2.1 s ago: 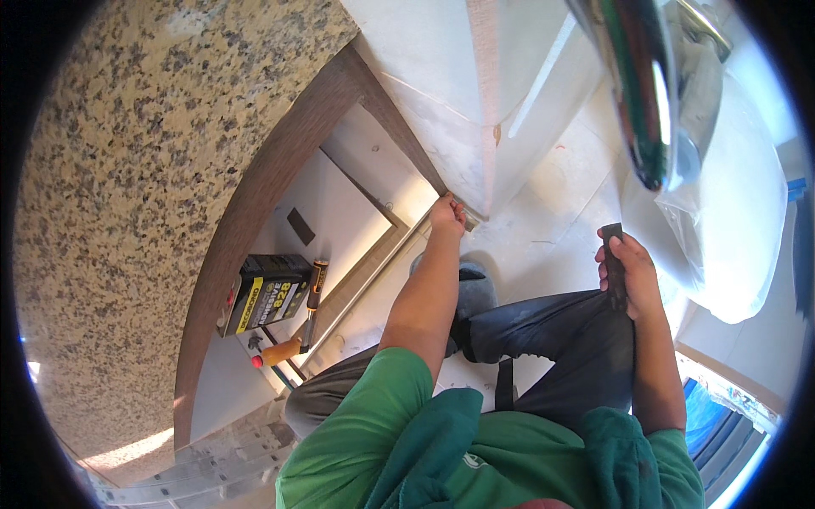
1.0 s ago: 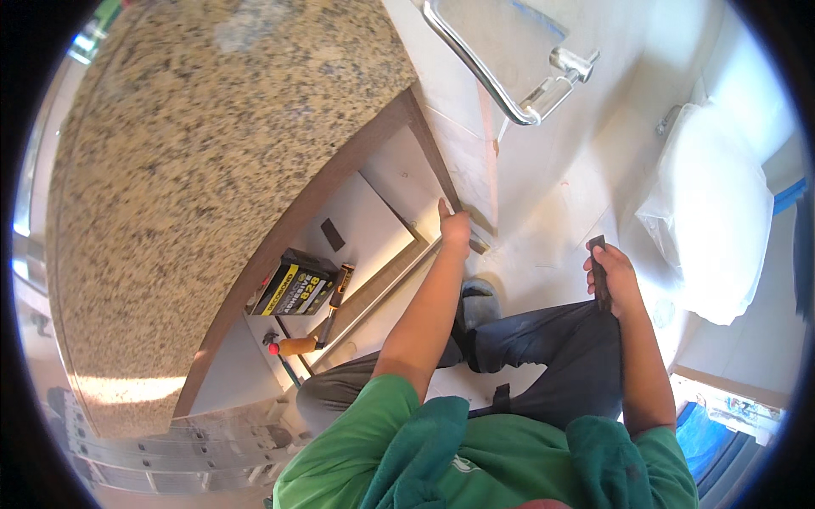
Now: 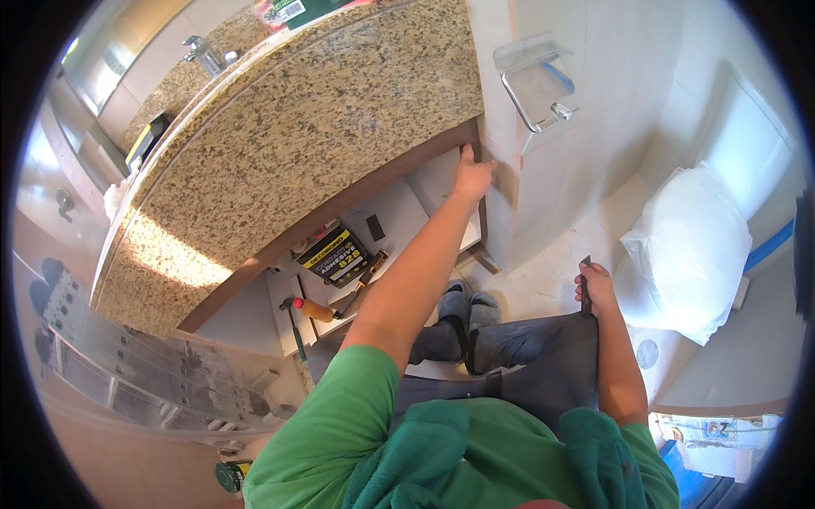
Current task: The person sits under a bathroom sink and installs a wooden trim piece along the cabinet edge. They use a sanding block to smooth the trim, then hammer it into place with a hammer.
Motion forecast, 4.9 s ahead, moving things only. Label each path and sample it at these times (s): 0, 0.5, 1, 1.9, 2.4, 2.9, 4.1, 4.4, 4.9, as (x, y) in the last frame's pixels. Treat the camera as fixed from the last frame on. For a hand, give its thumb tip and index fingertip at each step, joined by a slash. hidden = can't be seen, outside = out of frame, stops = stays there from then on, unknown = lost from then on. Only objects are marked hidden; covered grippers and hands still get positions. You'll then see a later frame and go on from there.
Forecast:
dark flat sanding block: (586, 286) (588, 287) (514, 321) (454, 304) (417, 242) (408, 246) stops
left hand: (494, 164)/(466, 144) (471, 272)/(467, 272) (500, 346)/(492, 326) (463, 312)/(464, 318) (424, 251)/(420, 252) (415, 257)/(408, 256) (452, 324)/(444, 327) (405, 298)/(402, 302) (308, 352)/(302, 357)
right hand: (583, 265)/(581, 271) (592, 267)/(586, 268) (536, 296)/(518, 300) (582, 311)/(589, 296) (591, 319)/(599, 308) (594, 320)/(601, 310) (594, 319)/(603, 309) (596, 320)/(605, 310) (588, 320)/(596, 309)

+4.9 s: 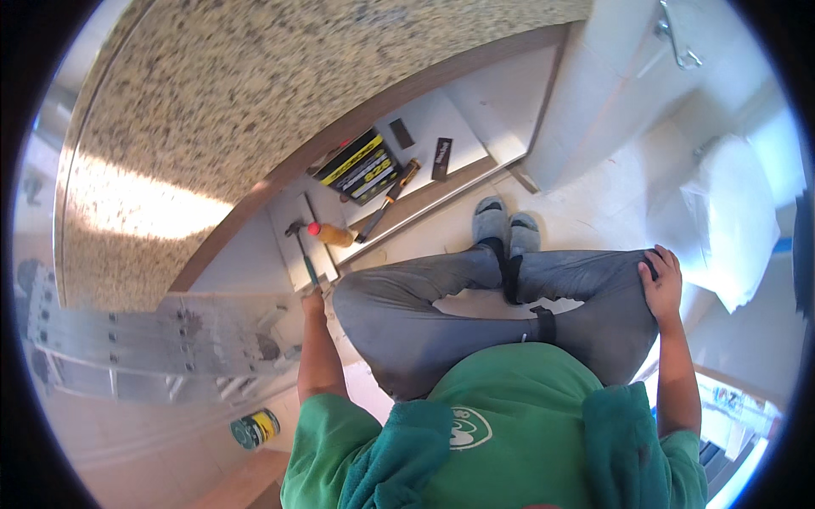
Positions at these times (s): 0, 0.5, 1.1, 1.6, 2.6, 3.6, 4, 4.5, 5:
claw hammer with teal handle: (304, 255) (296, 257) (283, 289) (438, 302) (658, 291) (655, 305) (656, 309) (660, 313) (648, 343)
wooden strip with white face: (320, 242) (320, 242) (320, 242) (320, 242) hidden hidden (314, 337) (276, 406) (417, 323)
left hand: (313, 288)/(305, 294) (310, 279)/(311, 291) (314, 295)/(319, 302) (437, 337)/(418, 320) (340, 251)/(333, 253) (304, 296)/(315, 292) (325, 354)/(341, 345) (362, 433)/(340, 392) (479, 355)/(467, 310)
right hand: (641, 264)/(647, 253) (641, 266)/(648, 255) (652, 260)/(653, 256) (415, 289)/(399, 287) (664, 272)/(661, 277) (657, 269)/(657, 276) (659, 273)/(658, 277) (675, 277)/(664, 291) (650, 306)/(648, 302)

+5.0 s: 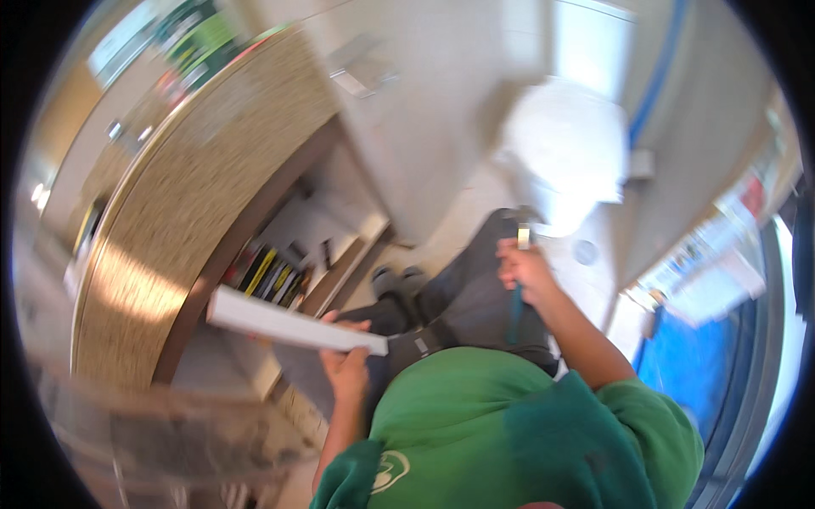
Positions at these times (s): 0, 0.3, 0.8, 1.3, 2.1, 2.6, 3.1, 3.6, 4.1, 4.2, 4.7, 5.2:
claw hammer with teal handle: (520, 274) (514, 264) (500, 279) (501, 268) (426, 194) (388, 160) (390, 160) (379, 162) (370, 162) (376, 161) (384, 162) (393, 173)
wooden strip with white face: (298, 327) (332, 306) (334, 269) (345, 191) (364, 162) (362, 159) (358, 156) (359, 156) (359, 157) (358, 156) (359, 157) (359, 172)
left hand: (363, 348)/(336, 316) (385, 327)/(367, 304) (392, 294)/(376, 278) (373, 222)/(354, 214) (378, 182)/(364, 189) (374, 161)/(362, 180) (367, 159)/(353, 174) (365, 161)/(351, 174) (366, 161)/(353, 175) (366, 161)/(353, 174) (366, 162)/(353, 174) (368, 174)/(353, 187)
right hand: (499, 248)/(500, 248) (496, 238)/(499, 249) (483, 265)/(485, 266) (490, 275)/(493, 275) (421, 206)/(426, 212) (382, 171)/(388, 181) (381, 165)/(383, 181) (373, 163)/(376, 181) (369, 163)/(371, 184) (372, 162)/(372, 184) (371, 161)/(373, 181) (389, 174)/(385, 192)

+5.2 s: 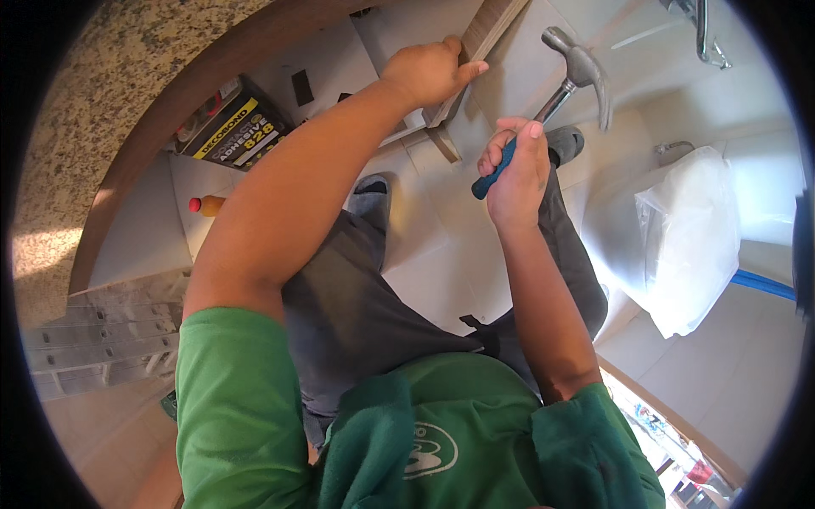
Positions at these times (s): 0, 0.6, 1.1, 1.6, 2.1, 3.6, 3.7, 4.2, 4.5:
claw hammer with teal handle: (541, 120) (537, 82) (555, 79) (526, 61) (538, 64) (536, 137) (536, 132) (511, 90) (512, 87)
wooden strip with white face: (474, 48) (488, 31) (486, 26) (490, 22) (490, 21) (478, 48) stops
left hand: (489, 67)/(446, 59) (504, 50)/(456, 46) (499, 46)/(454, 42) (502, 43)/(457, 41) (501, 42)/(457, 40) (476, 73)/(443, 65) stops
right hand: (537, 119)/(503, 130) (528, 78)/(502, 100) (538, 65)/(504, 84) (530, 54)/(499, 79) (526, 60)/(499, 86) (526, 132)/(513, 155) (529, 127)/(513, 150) (506, 80)/(490, 106) (506, 78)/(489, 105)

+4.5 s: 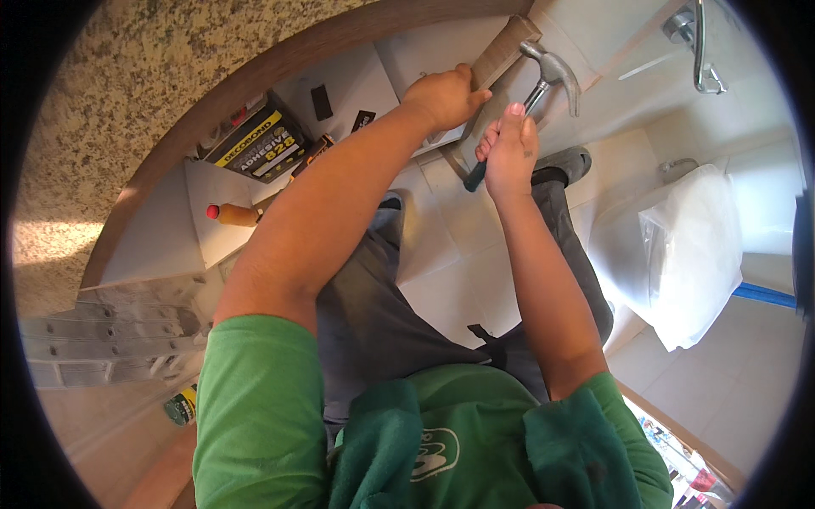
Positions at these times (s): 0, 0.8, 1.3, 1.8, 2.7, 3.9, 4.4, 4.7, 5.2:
claw hammer with teal handle: (523, 113) (547, 123) (538, 119) (518, 100) (485, 261) (522, 186) (515, 120) (534, 136) (508, 107)
wooden strip with white face: (489, 70) (492, 66) (485, 63) (488, 58) (443, 95) (449, 53) (457, 49) stops
left hand: (489, 96)/(457, 87) (498, 88)/(460, 83) (496, 86)/(457, 78) (495, 85)/(460, 76) (439, 121)/(414, 103) (452, 74)/(397, 75) stops
right hand: (519, 105)/(502, 130) (541, 111)/(514, 129) (528, 104)/(506, 122) (509, 91)/(493, 111) (476, 263)/(483, 275) (500, 186)/(498, 209) (489, 95)/(489, 129) (500, 95)/(497, 127) (479, 91)/(487, 122)

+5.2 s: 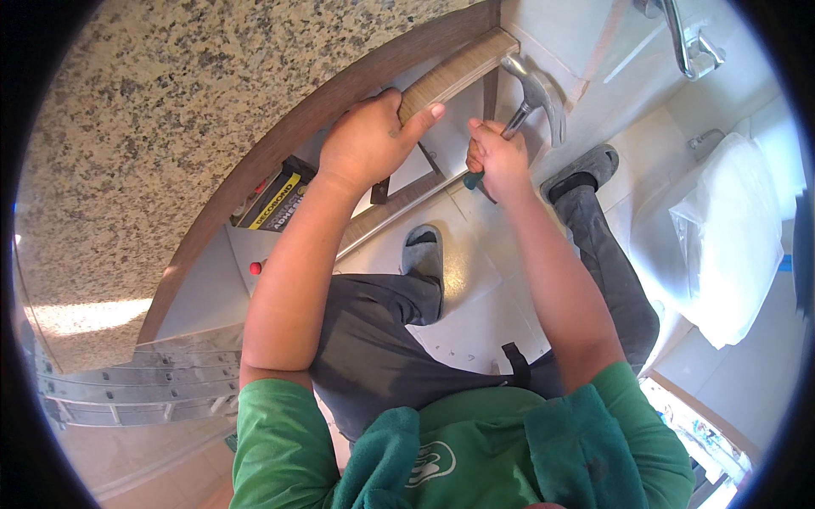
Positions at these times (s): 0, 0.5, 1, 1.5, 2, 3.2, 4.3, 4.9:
claw hammer with teal handle: (509, 129) (524, 153) (515, 180) (538, 170) (501, 135) (528, 186) (521, 211) (514, 139)
wooden strip with white face: (439, 84) (438, 89) (434, 93) (432, 91) (434, 88) (439, 104) (436, 94) (437, 92)
right hand: (477, 119)/(492, 149) (485, 142)/(502, 172) (481, 170)/(495, 199) (496, 140)/(501, 174) (468, 128)/(481, 152) (499, 163)/(499, 193) (491, 202)/(503, 229) (478, 131)/(491, 157)

